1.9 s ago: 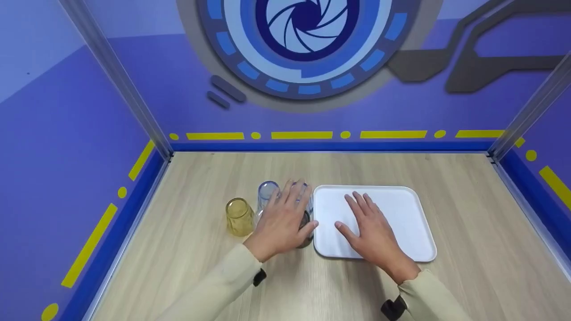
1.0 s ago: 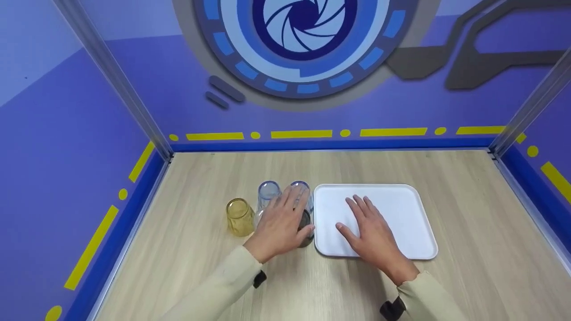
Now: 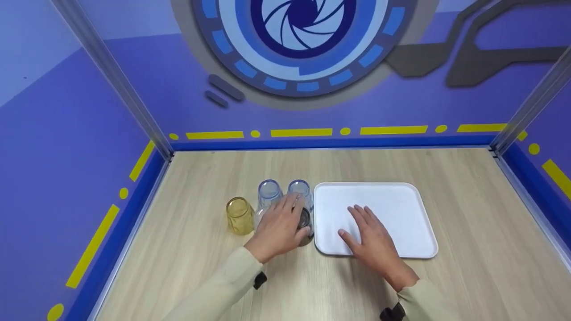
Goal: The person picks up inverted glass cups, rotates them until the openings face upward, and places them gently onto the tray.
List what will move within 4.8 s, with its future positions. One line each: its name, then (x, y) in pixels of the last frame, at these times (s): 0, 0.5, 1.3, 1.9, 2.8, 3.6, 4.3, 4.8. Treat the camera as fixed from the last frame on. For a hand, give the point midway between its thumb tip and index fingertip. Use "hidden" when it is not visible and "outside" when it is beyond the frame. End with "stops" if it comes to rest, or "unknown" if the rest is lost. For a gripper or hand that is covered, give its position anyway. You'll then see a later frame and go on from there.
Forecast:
right hand: (348, 223) (342, 224) (337, 228) (334, 229) (330, 232) stops

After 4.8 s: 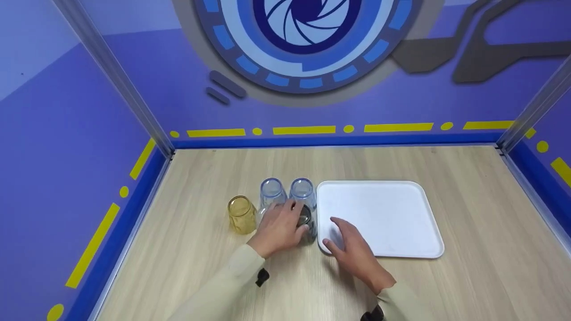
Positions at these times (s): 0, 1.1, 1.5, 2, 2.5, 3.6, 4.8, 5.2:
smoky gray glass cup: (305, 223) (305, 221) (306, 222) (308, 221) (310, 221) (313, 221) (316, 222) (318, 222)
left hand: (309, 216) (307, 212) (307, 211) (307, 209) (307, 209) (305, 205) stops

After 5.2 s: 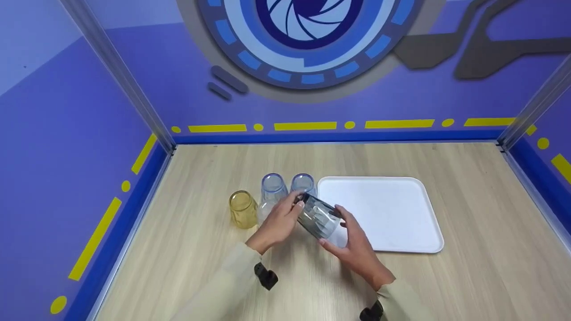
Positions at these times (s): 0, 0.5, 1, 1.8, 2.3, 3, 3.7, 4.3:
smoky gray glass cup: (319, 217) (320, 216) (320, 215) (323, 212) (326, 210) (330, 205) (333, 202) (334, 200)
right hand: (330, 226) (332, 223) (333, 224) (337, 221) (340, 219) (344, 214) (346, 211) (347, 208)

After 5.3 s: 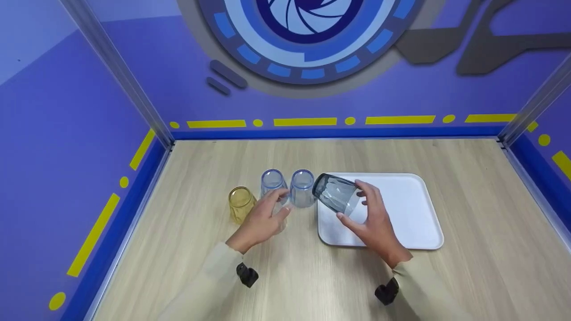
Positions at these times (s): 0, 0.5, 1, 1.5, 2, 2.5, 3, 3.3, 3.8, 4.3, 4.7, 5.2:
left hand: (292, 203) (290, 203) (288, 205) (286, 206) (285, 208) (285, 210) (282, 209) stops

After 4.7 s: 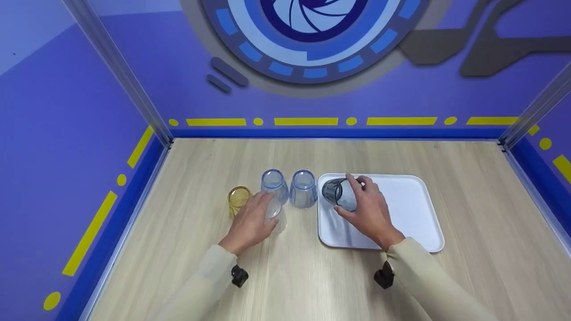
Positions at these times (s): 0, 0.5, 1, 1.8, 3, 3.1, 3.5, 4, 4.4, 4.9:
smoky gray glass cup: (342, 193) (341, 193) (341, 192) (341, 188) (337, 184) (337, 184) (335, 183) (334, 182) (334, 181) hidden
right hand: (344, 194) (343, 194) (341, 193) (339, 190) (337, 186) (336, 185) (336, 184) (334, 181) (335, 179) unknown

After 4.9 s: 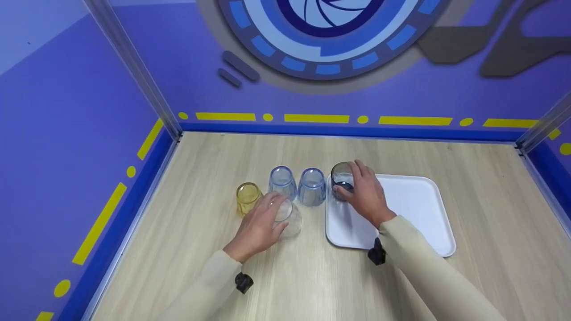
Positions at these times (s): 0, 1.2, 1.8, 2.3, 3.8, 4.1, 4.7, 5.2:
clear colorless glass cup: (286, 217) (289, 214) (290, 212) (292, 211) (297, 210) stops

